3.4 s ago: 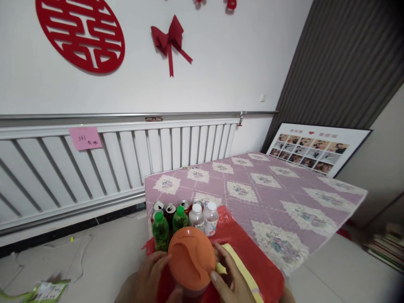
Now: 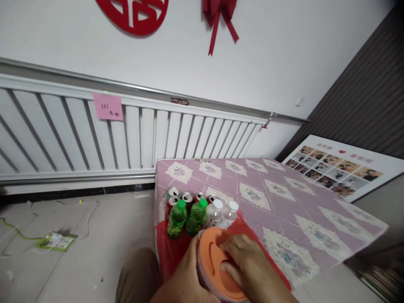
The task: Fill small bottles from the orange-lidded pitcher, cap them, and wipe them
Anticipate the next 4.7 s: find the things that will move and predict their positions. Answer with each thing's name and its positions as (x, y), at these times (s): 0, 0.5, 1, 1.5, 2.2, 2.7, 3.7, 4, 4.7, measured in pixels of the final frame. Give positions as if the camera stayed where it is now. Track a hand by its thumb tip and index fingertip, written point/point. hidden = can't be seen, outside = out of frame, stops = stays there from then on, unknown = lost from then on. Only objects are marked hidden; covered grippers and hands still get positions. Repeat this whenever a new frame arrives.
clear pitcher with orange lid: (221, 267) (220, 266) (221, 264) (219, 260) (218, 264) (221, 263) (216, 256) (215, 256) (216, 262)
left hand: outside/(204, 230) outside/(203, 233) outside/(202, 232) outside/(204, 233) outside/(204, 232) (218, 285)/(200, 244) (208, 274)/(201, 245) (205, 274)/(201, 246) (221, 287)/(198, 246)
right hand: (224, 263)/(218, 250) (223, 258)/(224, 257) (224, 255)/(226, 257) (222, 250)/(228, 262) (222, 252)/(228, 264) (220, 255)/(232, 266) (215, 262)/(228, 261) stops

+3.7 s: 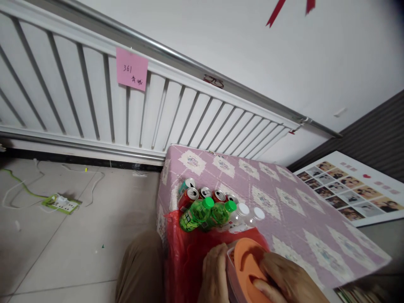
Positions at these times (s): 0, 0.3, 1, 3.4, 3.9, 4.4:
clear pitcher with orange lid: (246, 272) (246, 272) (245, 278) (231, 273) (281, 284) (279, 260)
left hand: (230, 285)/(223, 250) (227, 283)/(222, 252) (243, 300)/(219, 250) unknown
right hand: (254, 285)/(265, 284) (254, 285)/(265, 284) (256, 290)/(264, 285) outside outside (332, 286)/(320, 298)

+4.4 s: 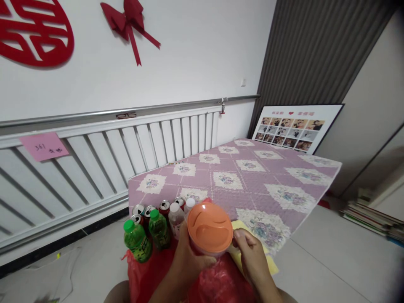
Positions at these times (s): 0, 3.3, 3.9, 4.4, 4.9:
clear pitcher with orange lid: (209, 231) (201, 237) stops
yellow cloth: (251, 246) (251, 246) (244, 241) (252, 249) (219, 299)
right hand: (232, 229)/(235, 245) (231, 285)/(228, 280) (235, 249)/(237, 235) (254, 251)/(249, 241) outside/(215, 285)

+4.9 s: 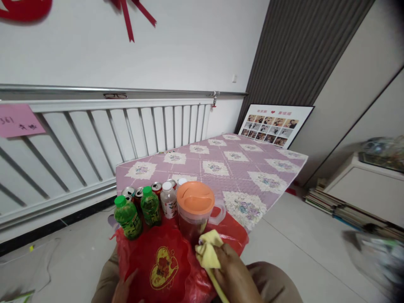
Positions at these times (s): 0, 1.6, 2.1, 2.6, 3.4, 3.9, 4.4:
yellow cloth: (210, 254) (214, 226) (196, 255) stops
right hand: (215, 265)/(204, 250) (226, 228)/(225, 221) unknown

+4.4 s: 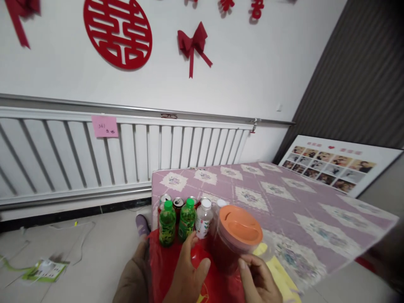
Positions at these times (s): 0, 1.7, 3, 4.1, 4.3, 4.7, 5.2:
small clear bottle: (218, 210) (216, 217) hidden (191, 274) (191, 275) (191, 274) (192, 272)
white bottle cap: (222, 203) hidden hidden (193, 256) (193, 257) (194, 257) (198, 250)
left hand: (203, 260)/(193, 235) (183, 269)/(182, 254) (185, 283)/(177, 246) (200, 288)/(198, 253) (201, 288)/(198, 253) (199, 284)/(198, 251) (200, 288)/(196, 251)
right hand: (244, 259)/(245, 259) (215, 200)/(217, 197) unknown

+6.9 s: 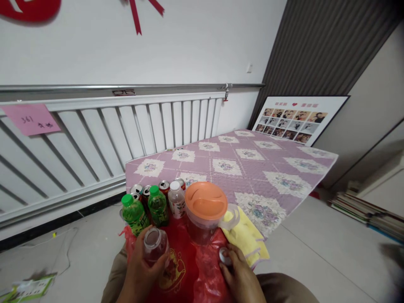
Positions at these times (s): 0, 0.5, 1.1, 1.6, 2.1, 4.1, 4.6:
small clear bottle: (155, 247) (157, 247) (158, 246) (159, 244) (160, 242) stops
right hand: (224, 260)/(220, 252) (241, 233)/(242, 225) (235, 204)/(226, 211) (226, 201)/(220, 209) (224, 202)/(221, 207) unknown

